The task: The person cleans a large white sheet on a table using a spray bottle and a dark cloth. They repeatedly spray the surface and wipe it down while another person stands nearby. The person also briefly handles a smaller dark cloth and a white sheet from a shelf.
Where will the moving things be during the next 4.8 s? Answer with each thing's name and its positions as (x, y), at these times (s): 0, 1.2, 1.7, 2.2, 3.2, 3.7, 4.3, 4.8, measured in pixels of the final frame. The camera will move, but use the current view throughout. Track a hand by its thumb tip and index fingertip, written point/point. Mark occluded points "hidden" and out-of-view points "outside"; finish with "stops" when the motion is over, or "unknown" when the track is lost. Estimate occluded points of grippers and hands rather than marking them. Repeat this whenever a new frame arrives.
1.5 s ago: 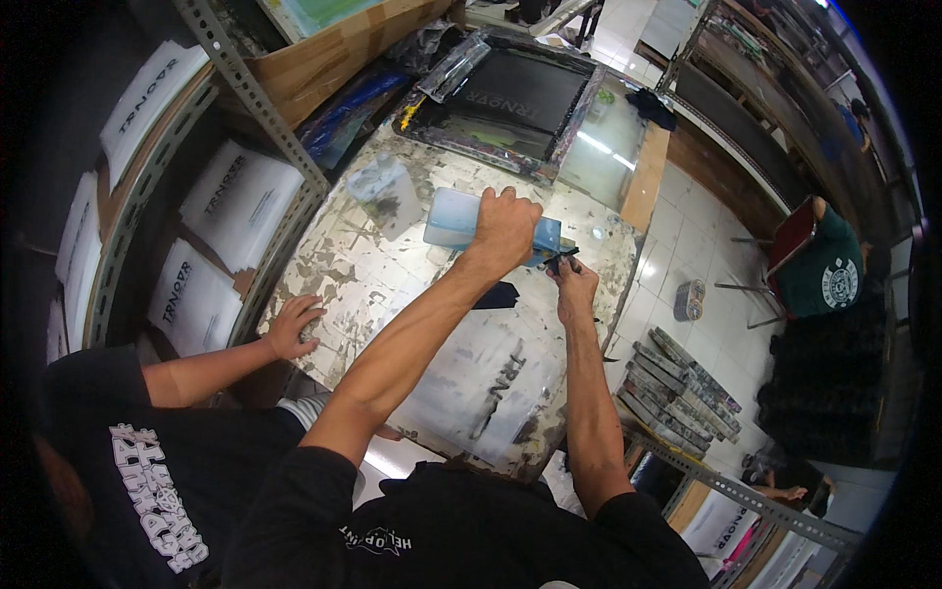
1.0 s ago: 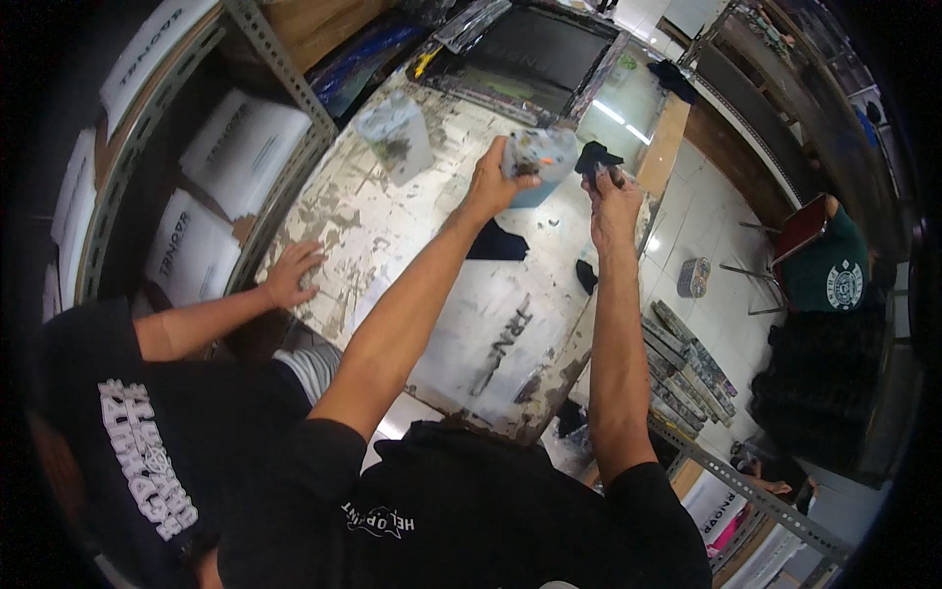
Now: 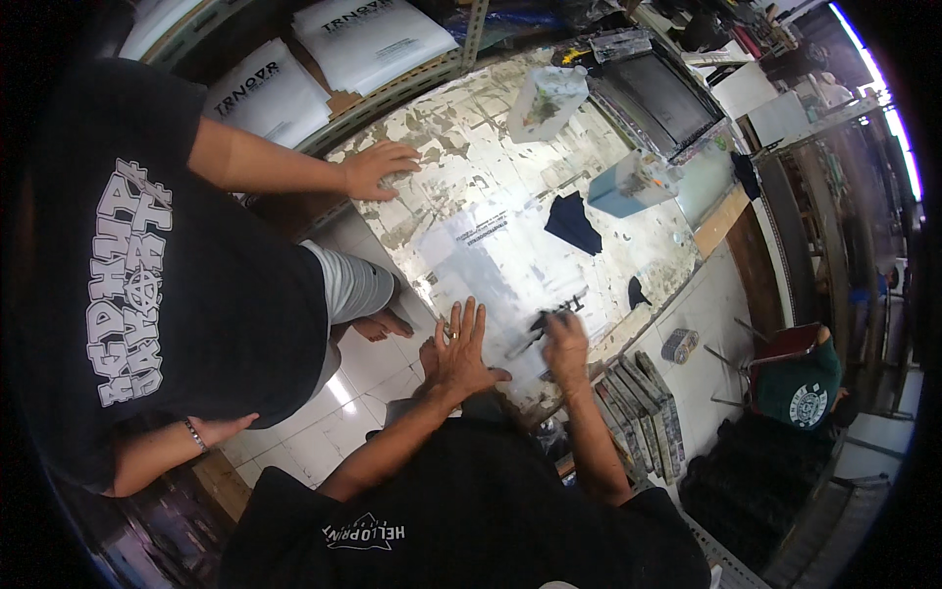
crumpled black rag: (549, 321) (577, 312) (561, 327) (596, 302) (589, 302) (525, 344) (547, 328) (538, 338)
right hand: (561, 328)/(559, 309) (580, 319)/(581, 306) (567, 330)/(566, 317) (597, 308)/(597, 301) (592, 309)/(594, 297) (537, 345)/(535, 334) (553, 335)/(554, 325) (546, 347)/(549, 337)

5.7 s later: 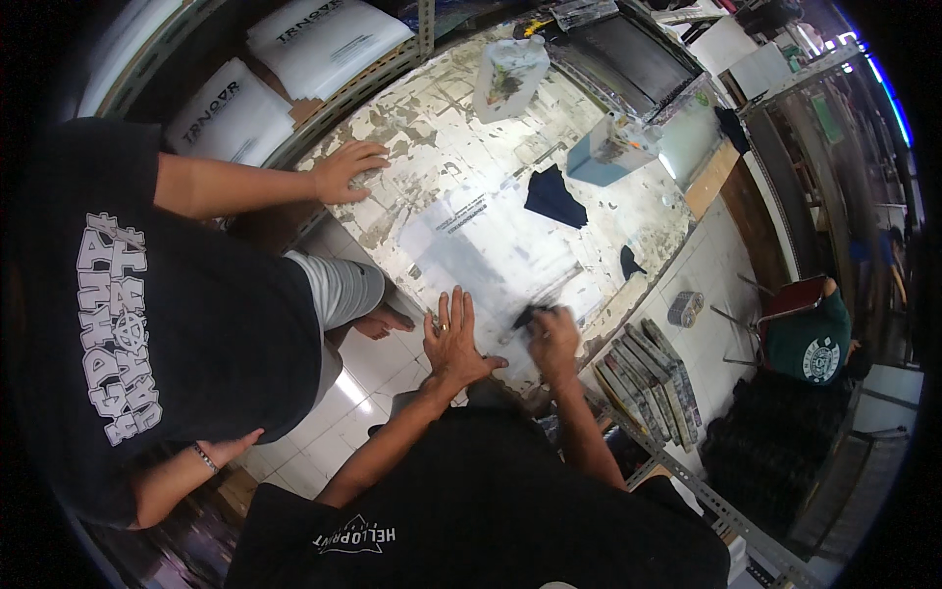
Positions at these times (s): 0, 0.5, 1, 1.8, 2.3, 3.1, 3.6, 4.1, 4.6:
crumpled black rag: (528, 317) (513, 323) (541, 296) (587, 266) (578, 266) (551, 300) (492, 320) (505, 344) (593, 395)
right hand: (531, 326)/(533, 316) (517, 330)/(516, 323) (539, 303)/(540, 297) (586, 273)/(588, 265) (579, 271)/(582, 263) (554, 307)/(555, 300) (497, 337)/(493, 326) (505, 354)/(507, 344) (588, 398)/(599, 389)

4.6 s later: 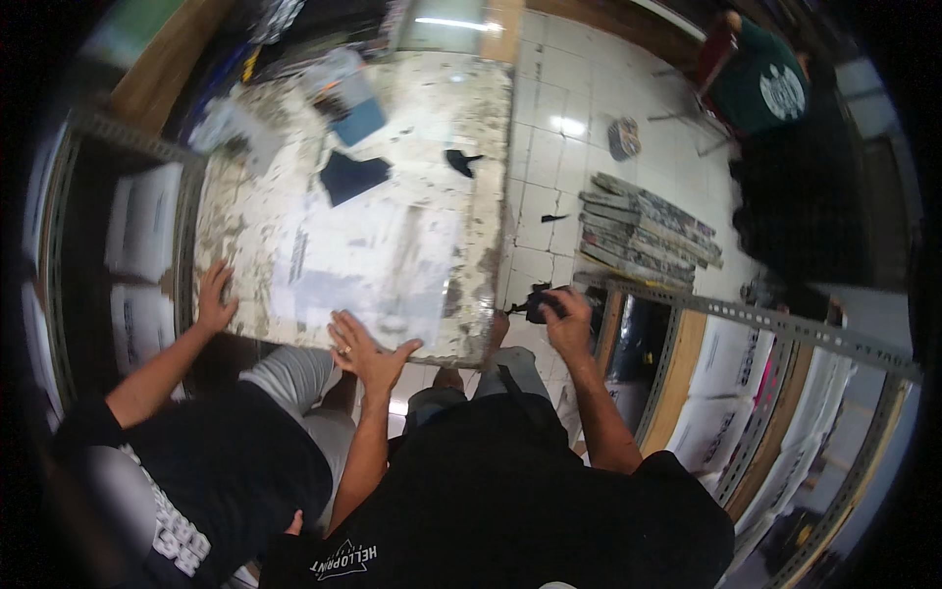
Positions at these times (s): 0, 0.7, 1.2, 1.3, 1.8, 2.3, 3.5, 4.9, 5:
crumpled black rag: (539, 303) (508, 212) hidden hidden hidden hidden hidden hidden hidden
small dark cloth scrap: (462, 162) (462, 162) (441, 157) (452, 155) (460, 158) (444, 97) (444, 116) (403, 316) (401, 311)
left hand: (419, 342)/(342, 313) (401, 353)/(327, 321) (406, 346)/(330, 320) (391, 340)/(325, 321) (337, 217)/(295, 191) (373, 114)/(347, 98) (365, 108)/(375, 92) (425, 341)/(358, 317) (426, 338)/(356, 315)
right hand: (541, 308)/(543, 293) (534, 231)/(537, 225) (430, 175)/(426, 155) (446, 169)/(446, 147) (458, 160)/(458, 156) (449, 100)/(449, 89) (436, 114)/(434, 116) (417, 323)/(403, 318) (418, 315)/(404, 313)

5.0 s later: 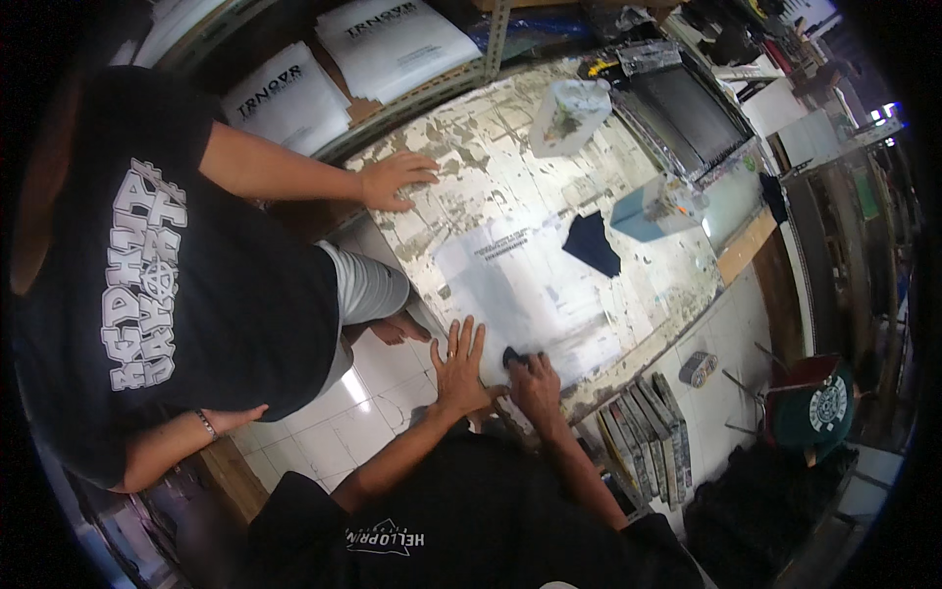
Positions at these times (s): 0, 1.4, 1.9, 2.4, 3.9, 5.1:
small dark cloth scrap: (514, 359) (567, 342) (593, 333) (576, 327) (590, 313) (508, 359)
right hand: (519, 373)/(513, 362) (566, 349)/(566, 345) (588, 343)/(588, 339) (573, 337)/(574, 330) (587, 322)/(588, 316) (519, 363)/(517, 362)

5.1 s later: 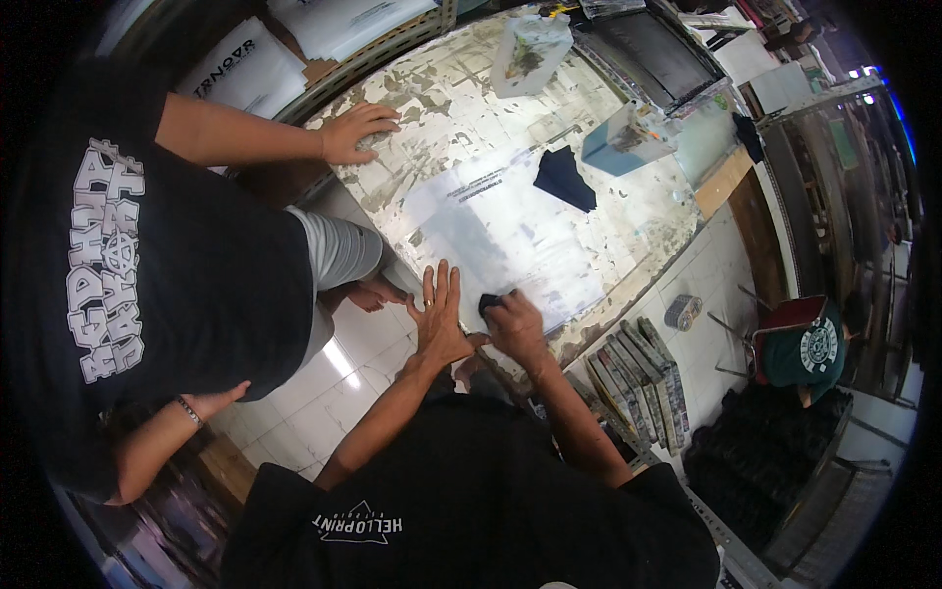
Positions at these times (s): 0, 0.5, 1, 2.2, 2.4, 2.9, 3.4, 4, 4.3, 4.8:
small dark cloth scrap: (490, 305) (501, 287) (490, 313) (558, 261) (519, 277) (503, 302) (511, 312) (575, 264) (635, 289) (605, 312)
left hand: (487, 343)/(454, 271) (488, 338)/(454, 268) (487, 341)/(454, 268) (487, 346)/(451, 268) (486, 345)/(453, 267) (482, 346)/(449, 266) (481, 345)/(448, 267) (476, 347)/(443, 269) (474, 343)/(439, 265) (427, 261)/(416, 227)
right hand: (501, 308)/(499, 307) (499, 302)/(498, 296) (492, 324)/(491, 318) (545, 272)/(546, 266) (516, 287)/(517, 286) (504, 317)/(503, 312) (510, 325)/(510, 322) (572, 273)/(572, 268) (633, 294)/(639, 287) (622, 328)/(628, 322)

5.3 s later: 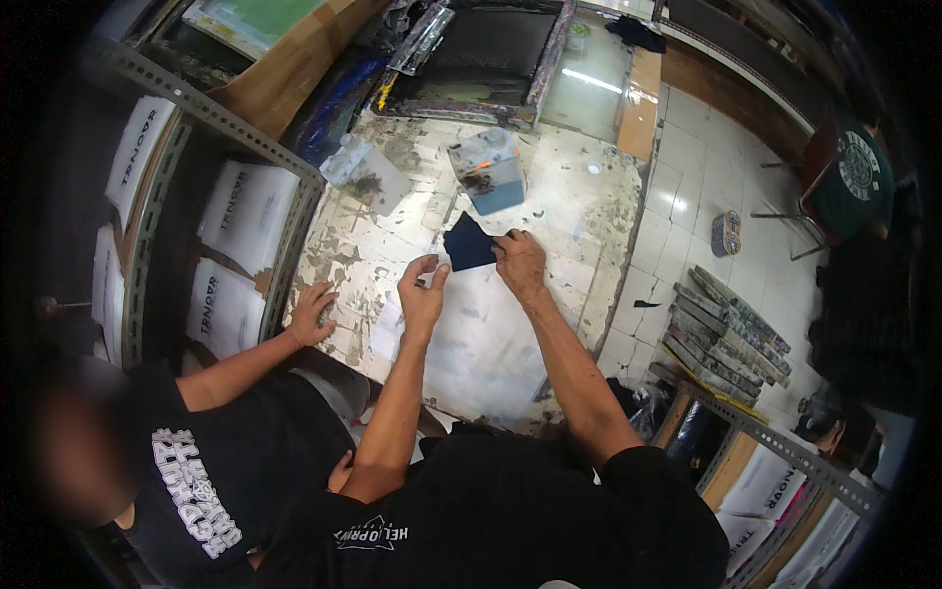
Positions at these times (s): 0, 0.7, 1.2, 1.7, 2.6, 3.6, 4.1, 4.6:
clear whitish plastic bottle: (365, 174) (365, 174) (365, 174) (365, 174) (373, 175) (340, 237) (339, 236) (356, 200)
navy cloth piece: (469, 243) (469, 218) (447, 200) (441, 207) (393, 135) (427, 214) (425, 209) (396, 165)
left hand: (446, 268)/(436, 257) (459, 220)/(457, 211) (430, 207)/(427, 190) (421, 202)/(425, 200) (389, 190)/(363, 173) (365, 231)/(369, 204) (366, 227)/(367, 206) (369, 210)/(343, 198)
right hand: (495, 249)/(496, 238) (489, 214)/(484, 198) (474, 192)/(467, 182) (463, 195)/(459, 182) (391, 136)/(389, 128) (422, 216)/(417, 211) (424, 211)/(419, 207) (396, 172)/(395, 164)

